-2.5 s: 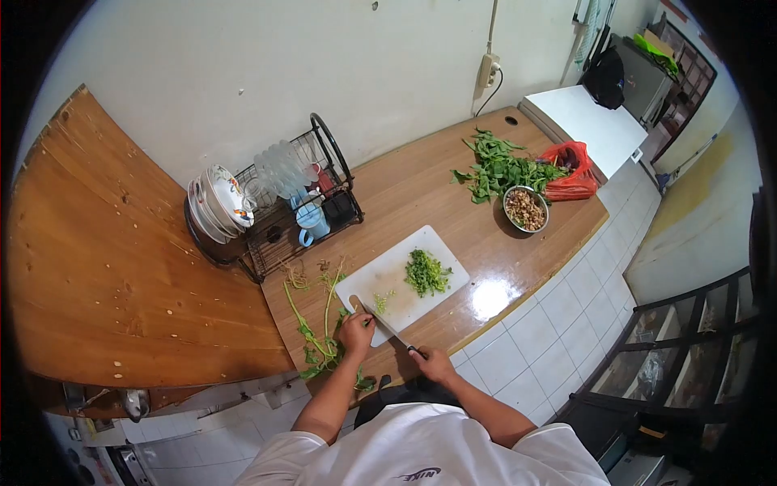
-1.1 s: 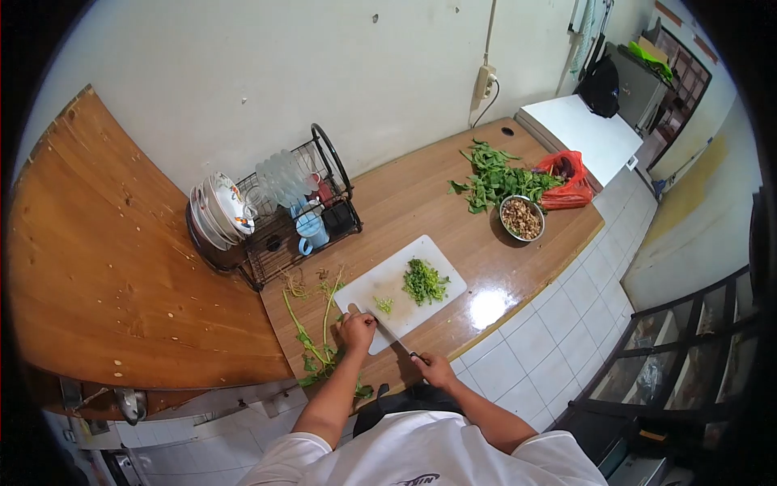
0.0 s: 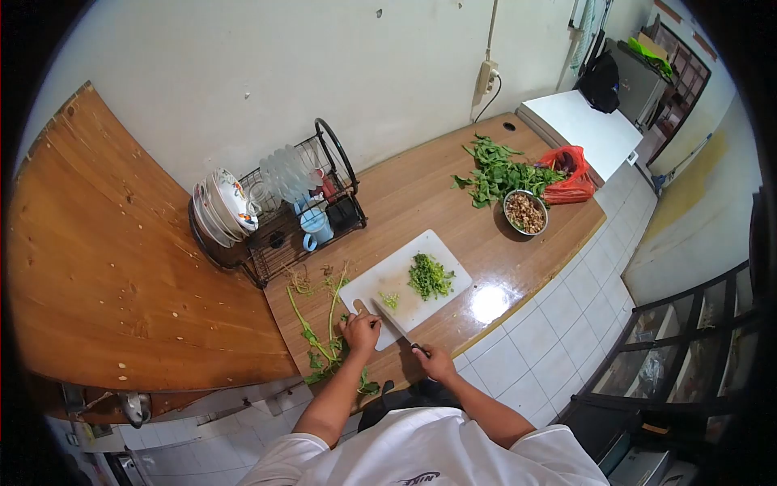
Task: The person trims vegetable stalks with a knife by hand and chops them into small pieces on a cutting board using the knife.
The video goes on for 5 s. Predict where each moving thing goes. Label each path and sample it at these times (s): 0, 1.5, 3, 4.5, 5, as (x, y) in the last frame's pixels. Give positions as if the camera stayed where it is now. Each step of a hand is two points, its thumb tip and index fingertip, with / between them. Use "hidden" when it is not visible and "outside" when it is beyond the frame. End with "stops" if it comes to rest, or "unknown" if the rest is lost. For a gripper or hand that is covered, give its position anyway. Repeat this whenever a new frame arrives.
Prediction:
left hand: (378, 323)/(376, 321) (379, 317)/(377, 316) (378, 322)/(375, 320) (378, 323)/(376, 321) (368, 310)/(366, 311)

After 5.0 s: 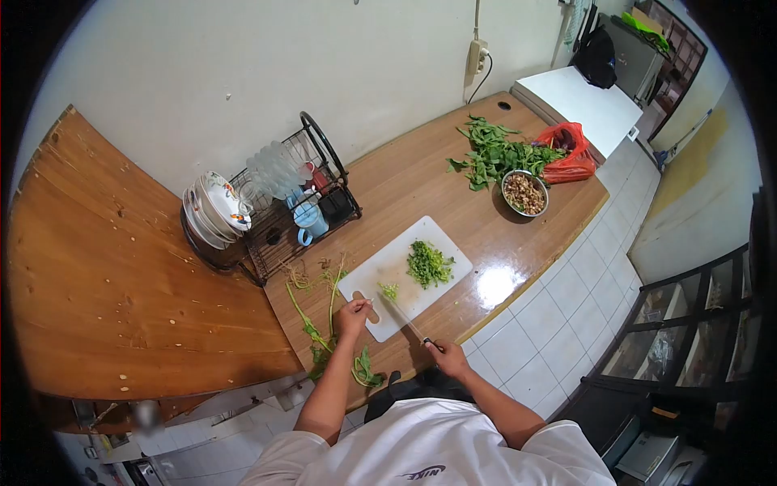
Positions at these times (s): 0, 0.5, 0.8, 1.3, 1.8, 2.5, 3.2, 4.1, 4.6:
leafy green vegetable stalk: (362, 311) (359, 306) (370, 323) (349, 318) stops
left hand: (367, 302)/(365, 303) (354, 287)/(357, 286) (381, 308)/(379, 300) (384, 311)/(380, 307) stops

